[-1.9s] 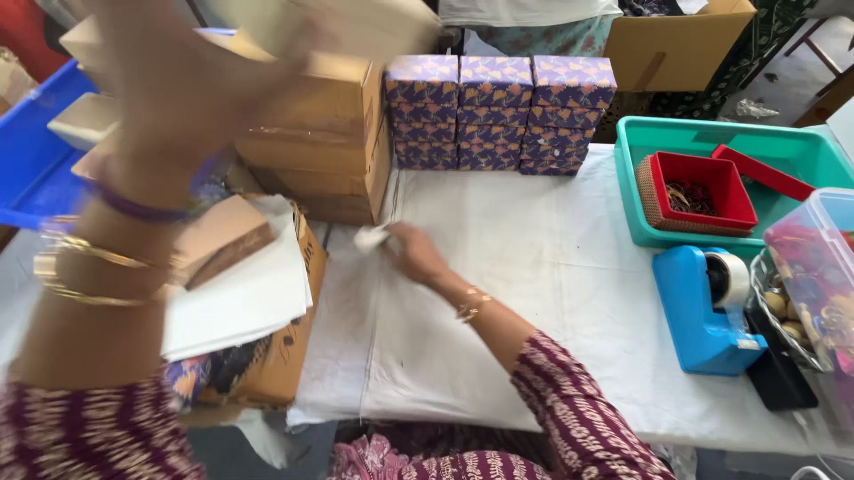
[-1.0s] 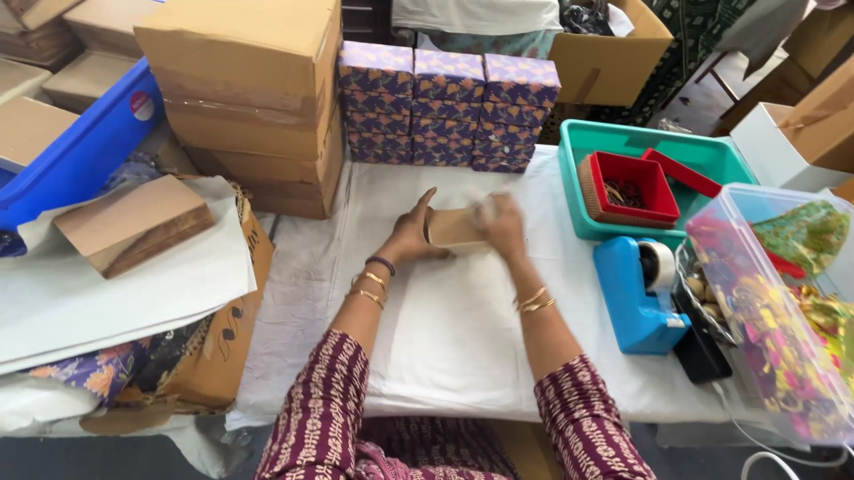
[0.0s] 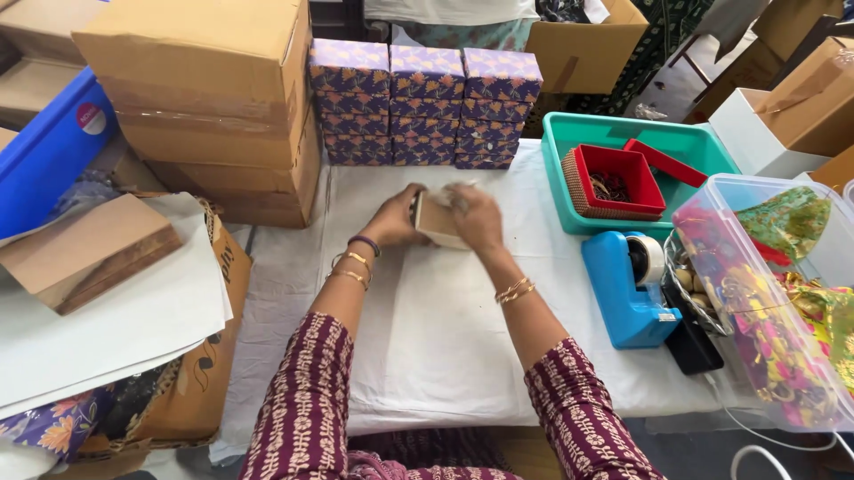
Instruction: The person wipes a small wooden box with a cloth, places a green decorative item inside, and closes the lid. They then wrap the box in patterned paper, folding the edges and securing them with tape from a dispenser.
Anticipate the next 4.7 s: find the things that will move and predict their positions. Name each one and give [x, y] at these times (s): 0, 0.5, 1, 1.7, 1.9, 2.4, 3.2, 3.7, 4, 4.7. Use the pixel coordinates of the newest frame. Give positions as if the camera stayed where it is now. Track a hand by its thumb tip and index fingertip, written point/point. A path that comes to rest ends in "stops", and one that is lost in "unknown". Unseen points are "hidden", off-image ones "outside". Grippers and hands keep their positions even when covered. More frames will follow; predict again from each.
small wooden box with cream sides: [440, 220] [446, 218] [469, 208] [460, 208] [454, 218] [466, 219] [463, 218] [485, 204] [463, 218] [471, 213]
white wiping cloth: [455, 197] [470, 200] [437, 201] [495, 186] [476, 198] [494, 195] [493, 195] [457, 205] [495, 195] [503, 195]
left hand: [436, 245]/[426, 193] [444, 246]/[429, 193] [458, 234]/[436, 184] [456, 229]/[448, 185] [461, 236]/[459, 208] [465, 239]/[463, 211] [465, 238]/[463, 209] [460, 238]/[459, 215] [465, 238]/[466, 206] [466, 233]/[461, 196]
right hand: [450, 202]/[444, 189] [455, 209]/[452, 195] [448, 214]/[443, 195] [483, 197]/[483, 182] [466, 204]/[464, 191] [480, 203]/[478, 191] [474, 204]/[473, 193] [458, 211]/[454, 200] [482, 201]/[479, 195] [506, 195]/[503, 183]

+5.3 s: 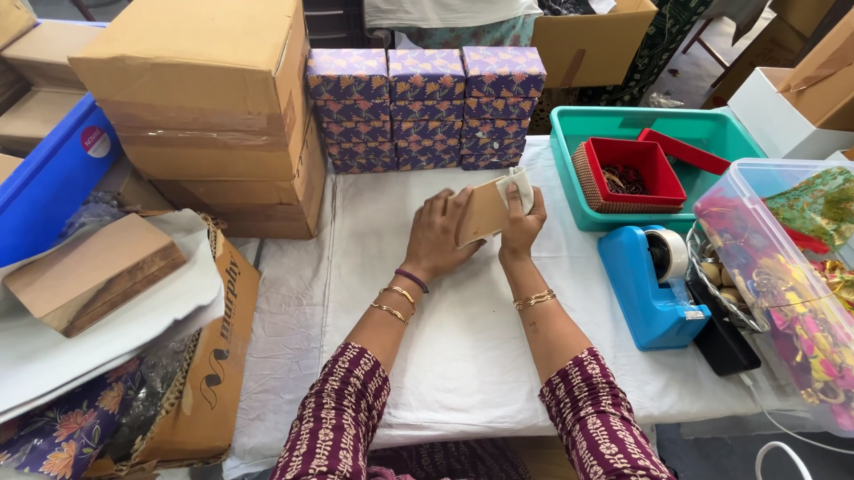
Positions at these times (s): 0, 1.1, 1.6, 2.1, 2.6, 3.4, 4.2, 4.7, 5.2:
small wooden box with cream sides: [486, 212] [468, 216] [470, 217] [451, 195] [423, 179] [468, 210] [454, 220] [454, 219] [415, 183]
white wiping cloth: [516, 189] [499, 193] [498, 189] [468, 188] [435, 203] [492, 193] [480, 189] [480, 191] [440, 205]
left hand: [482, 243]/[467, 184] [449, 206]/[470, 212] [455, 209]/[478, 217] [439, 202]/[462, 201] [416, 196]/[440, 191] [448, 207]/[455, 194] [450, 200]/[441, 188] [444, 195]/[434, 181] [405, 184]/[399, 172]
right hand: [516, 185]/[511, 189] [479, 207]/[487, 181] [483, 202]/[489, 179] [464, 205]/[465, 183] [438, 214]/[433, 194] [489, 189]/[489, 176] [484, 189]/[471, 186] [479, 191]/[468, 185] [428, 214]/[438, 191]

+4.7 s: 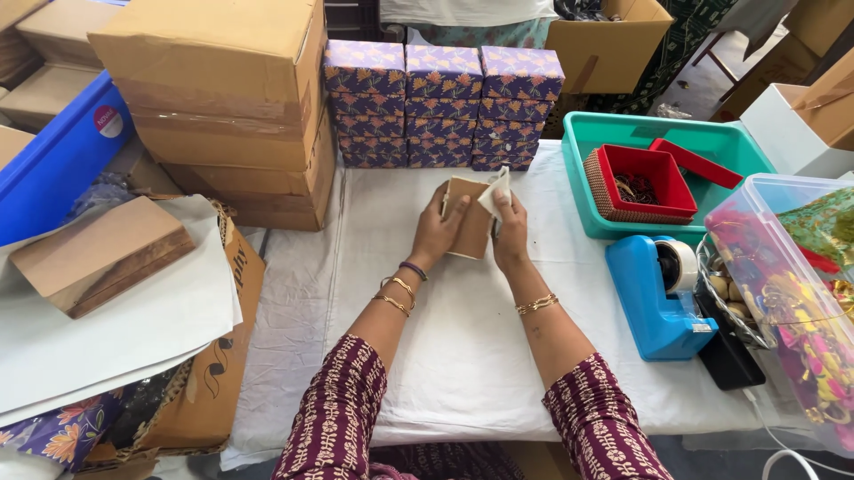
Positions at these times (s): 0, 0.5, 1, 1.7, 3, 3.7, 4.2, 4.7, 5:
small wooden box with cream sides: [468, 219] [431, 180] [454, 221] [469, 224] [459, 217] [456, 212] [463, 227] [419, 194] [454, 223]
white wiping cloth: [496, 192] [456, 204] [477, 187] [498, 188] [489, 186] [475, 205] [485, 200] [450, 216] [475, 203]
left hand: [461, 194]/[450, 179] [422, 181]/[414, 168] [451, 200]/[469, 202] [468, 202]/[482, 208] [464, 200]/[473, 193] [450, 191]/[445, 182] [460, 199]/[447, 176] [411, 178]/[396, 165] [453, 198]/[442, 175]
right hand: [495, 192]/[484, 185] [444, 213]/[455, 189] [473, 199]/[473, 175] [491, 196]/[488, 177] [479, 201]/[474, 189] [481, 192]/[467, 186] [485, 193]/[475, 188] [456, 205]/[447, 195] [483, 196]/[472, 188]

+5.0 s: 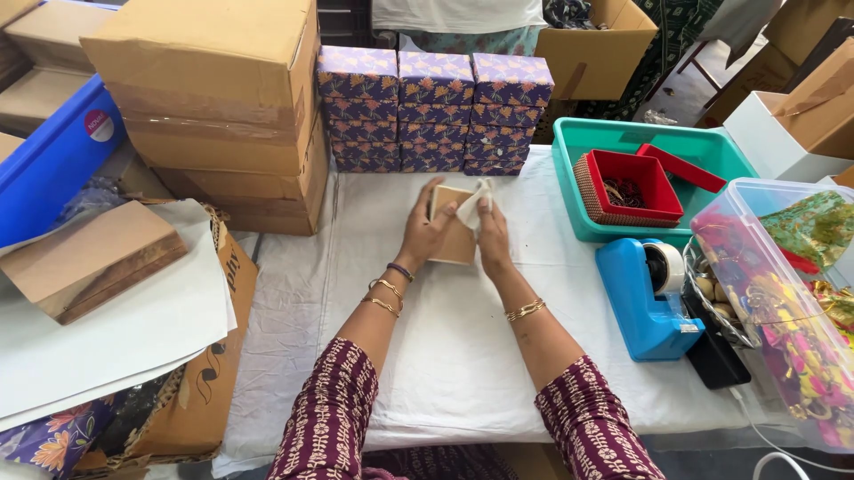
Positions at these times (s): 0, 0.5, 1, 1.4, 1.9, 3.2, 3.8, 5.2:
small wooden box with cream sides: [454, 227] [460, 234] [433, 205] [428, 204] [422, 198] [452, 230] [462, 206] [460, 218]
white wiping cloth: [474, 207] [483, 205] [461, 218] [453, 216] [433, 219] [471, 201] [500, 199] [499, 190]
left hand: [452, 202]/[442, 179] [457, 206]/[448, 180] [427, 186]/[412, 170] [424, 184]/[412, 170] [414, 188]/[429, 177] [439, 191]/[462, 192] [439, 199]/[432, 173] [466, 233]/[455, 213]
right hand: [482, 200]/[470, 192] [486, 197]/[476, 189] [465, 205]/[455, 201] [459, 207]/[451, 198] [439, 221]/[440, 190] [469, 206]/[467, 186] [493, 197]/[490, 192] [483, 202]/[479, 197]

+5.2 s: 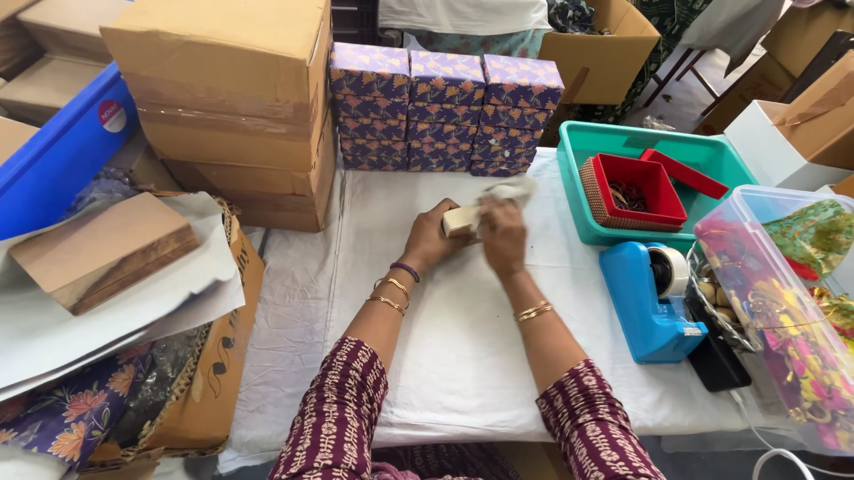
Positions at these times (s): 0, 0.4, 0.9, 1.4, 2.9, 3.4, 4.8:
small wooden box with cream sides: [463, 221] [480, 221] [469, 226] [473, 201] [483, 227] [474, 222] [461, 222]
white wiping cloth: [503, 193] [506, 228] [499, 189] [491, 214] [504, 191] [491, 193] [487, 192]
left hand: [469, 236]/[458, 216] [478, 240]/[471, 214] [482, 238]/[479, 215] [477, 206]/[465, 194] [480, 210]/[483, 196] [472, 208]/[484, 201] [458, 203]/[473, 202]
right hand: [486, 205]/[482, 200] [509, 199]/[503, 197] [472, 216]/[474, 208] [499, 202]/[500, 203] [508, 201]/[498, 180] [494, 205]/[488, 181] [483, 206]/[489, 183]

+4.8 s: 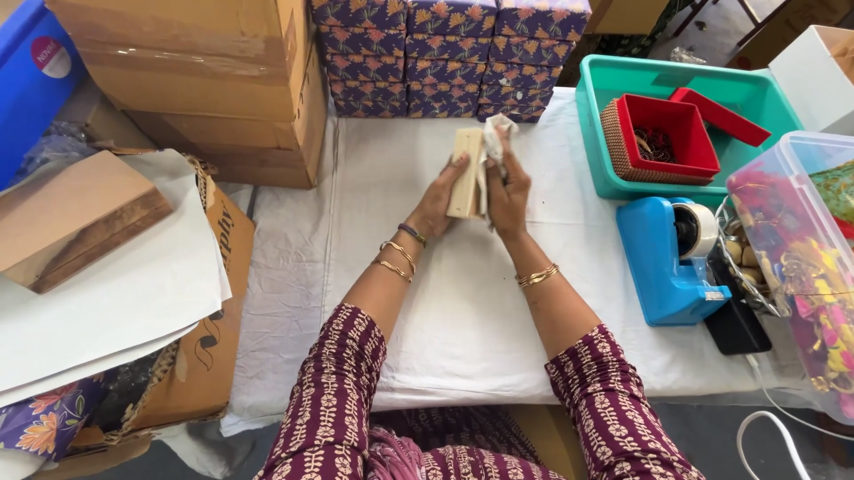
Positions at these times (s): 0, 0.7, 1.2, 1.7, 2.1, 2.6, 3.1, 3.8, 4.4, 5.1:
small wooden box with cream sides: [466, 175] [450, 157] [470, 174] [489, 183] [466, 156] [474, 154] [451, 156] [428, 147] [454, 155] [486, 180]
white wiping cloth: [495, 141] [468, 157] [494, 144] [519, 148] [480, 162] [506, 174] [470, 149] [447, 170] [474, 165] [515, 221]
left hand: [462, 154]/[479, 152] [445, 146]/[466, 141] [464, 151]/[486, 154] [496, 168]/[495, 151] [465, 149]/[483, 143] [453, 140]/[455, 136] [461, 151]/[460, 137] [423, 136]/[437, 128] [460, 151]/[454, 124] [478, 186]/[477, 152]
right hand: [491, 157]/[498, 130] [475, 168]/[478, 142] [492, 157]/[495, 131] [514, 147]/[518, 122] [476, 170]/[470, 146] [511, 157]/[497, 149] [477, 163]/[480, 137] [455, 173]/[454, 144] [481, 160]/[469, 150] [514, 175]/[498, 148]

